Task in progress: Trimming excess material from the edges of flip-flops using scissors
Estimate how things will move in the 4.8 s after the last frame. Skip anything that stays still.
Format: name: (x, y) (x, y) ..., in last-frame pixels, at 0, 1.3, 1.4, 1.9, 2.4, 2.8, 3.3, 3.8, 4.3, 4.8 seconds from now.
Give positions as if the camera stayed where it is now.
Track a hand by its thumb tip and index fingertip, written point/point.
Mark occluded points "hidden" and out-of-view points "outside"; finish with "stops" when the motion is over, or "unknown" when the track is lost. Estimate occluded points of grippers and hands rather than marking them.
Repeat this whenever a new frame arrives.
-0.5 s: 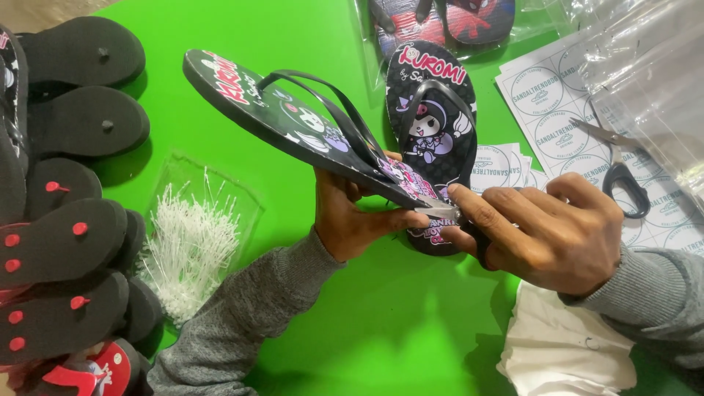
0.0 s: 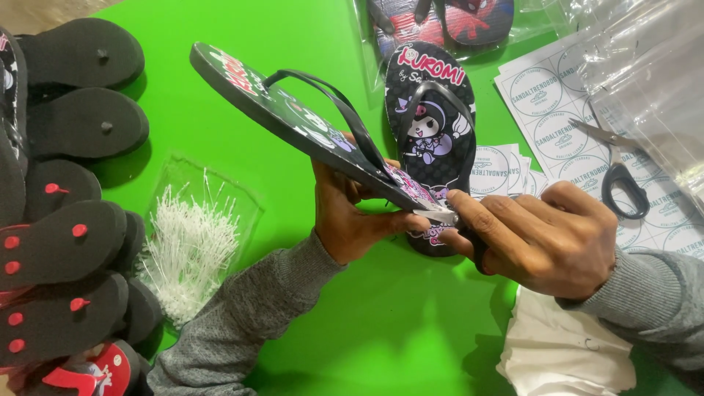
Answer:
left hand: (417, 224)/(357, 144) (423, 233)/(367, 147) (423, 234)/(367, 146) (425, 237)/(371, 149) (426, 241)/(374, 149) (426, 238)/(375, 148) (431, 236)/(408, 181) (422, 229)/(395, 171) (398, 206)/(349, 130) (401, 208)/(346, 131)
right hand: (439, 228)/(454, 192) (427, 232)/(453, 199) (430, 232)/(455, 201) (432, 235)/(454, 203) (432, 236)/(451, 200) (430, 238)/(449, 198) (458, 232)/(449, 200) (433, 241)/(451, 199) (435, 240)/(456, 193) (445, 225)/(459, 191)

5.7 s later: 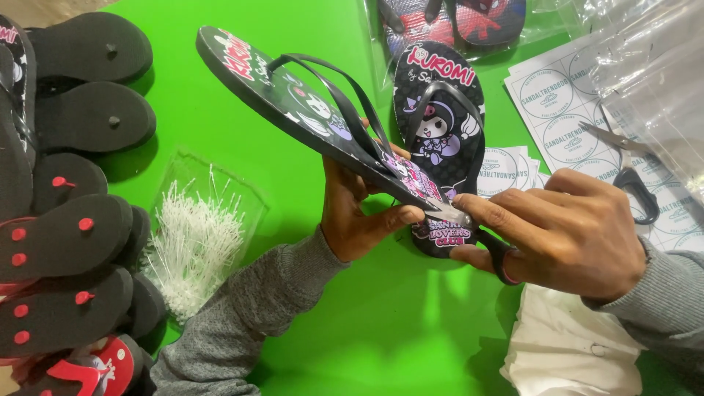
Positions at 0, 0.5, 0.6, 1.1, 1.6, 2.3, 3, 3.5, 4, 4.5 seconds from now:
black Kuromi flip-flop: (323, 123) (319, 129) (318, 129) (318, 130) (317, 130) (325, 124) (329, 127) (332, 129) (317, 122) (313, 70)
scissors with black and red handles: (481, 233) (479, 227) (478, 228) (481, 228) (484, 248) (482, 238) (480, 238) (477, 236) (483, 221) (571, 148)
left hand: (415, 214)/(366, 127) (415, 213)/(365, 127) (415, 211)/(366, 126) (415, 210)/(366, 126) (415, 208)/(361, 125) (422, 224)/(383, 140) (425, 226)/(396, 152) (428, 228)/(393, 154) (393, 213)/(366, 121) (323, 145)/(353, 125)
right hand: (449, 254)/(460, 199) (447, 244)/(462, 203) (446, 244)/(461, 201) (447, 245)/(465, 204) (449, 256)/(461, 220) (448, 269)/(465, 208) (443, 261)/(471, 209) (437, 249)/(469, 212) (444, 237)/(473, 203) (523, 194)/(552, 121)

